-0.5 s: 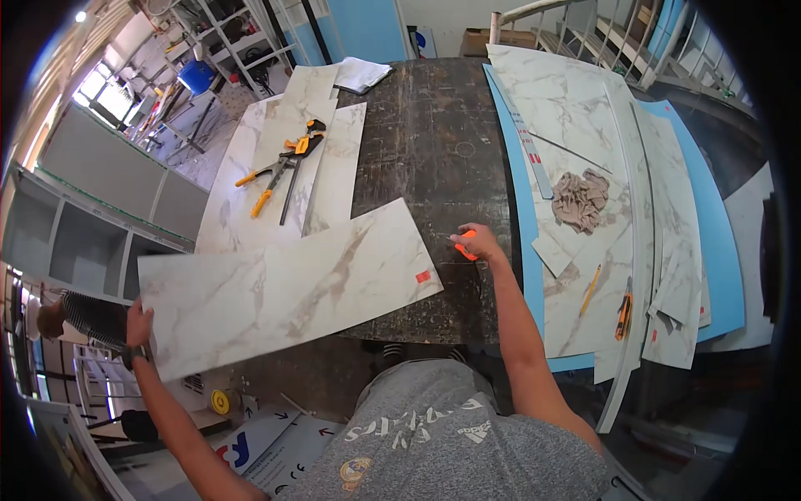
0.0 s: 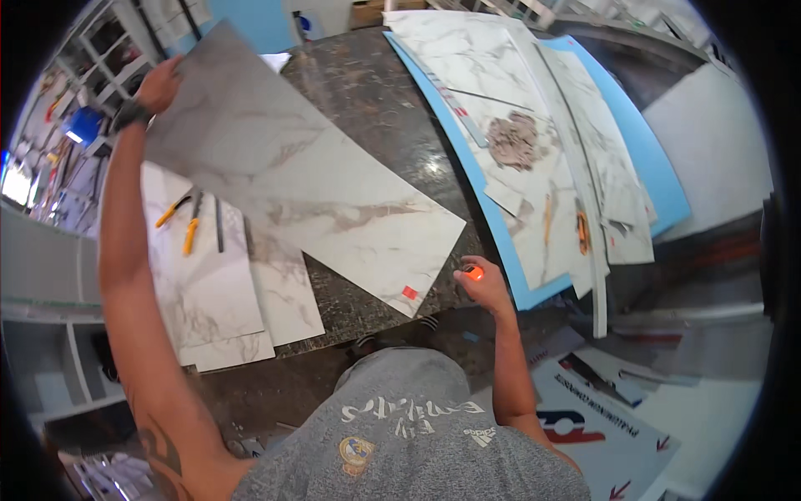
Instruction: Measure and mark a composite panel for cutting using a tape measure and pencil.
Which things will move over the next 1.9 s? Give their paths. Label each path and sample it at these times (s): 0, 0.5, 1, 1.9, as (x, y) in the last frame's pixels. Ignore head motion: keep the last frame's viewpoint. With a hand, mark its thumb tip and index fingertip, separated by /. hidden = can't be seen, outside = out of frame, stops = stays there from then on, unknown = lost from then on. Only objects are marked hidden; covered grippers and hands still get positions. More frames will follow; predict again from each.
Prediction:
white marble-pattern panel with red sticker: (294, 175) (371, 184) stops
orange tape measure: (474, 272) (480, 300) (461, 278) (464, 306)
left hand: (168, 85)/(173, 64) (349, 275)/(324, 259) (357, 309)/(343, 304) (347, 306)/(341, 300)
right hand: (455, 277)/(461, 264) (465, 300)/(477, 288) (450, 285)/(458, 275) (454, 296)/(458, 286)

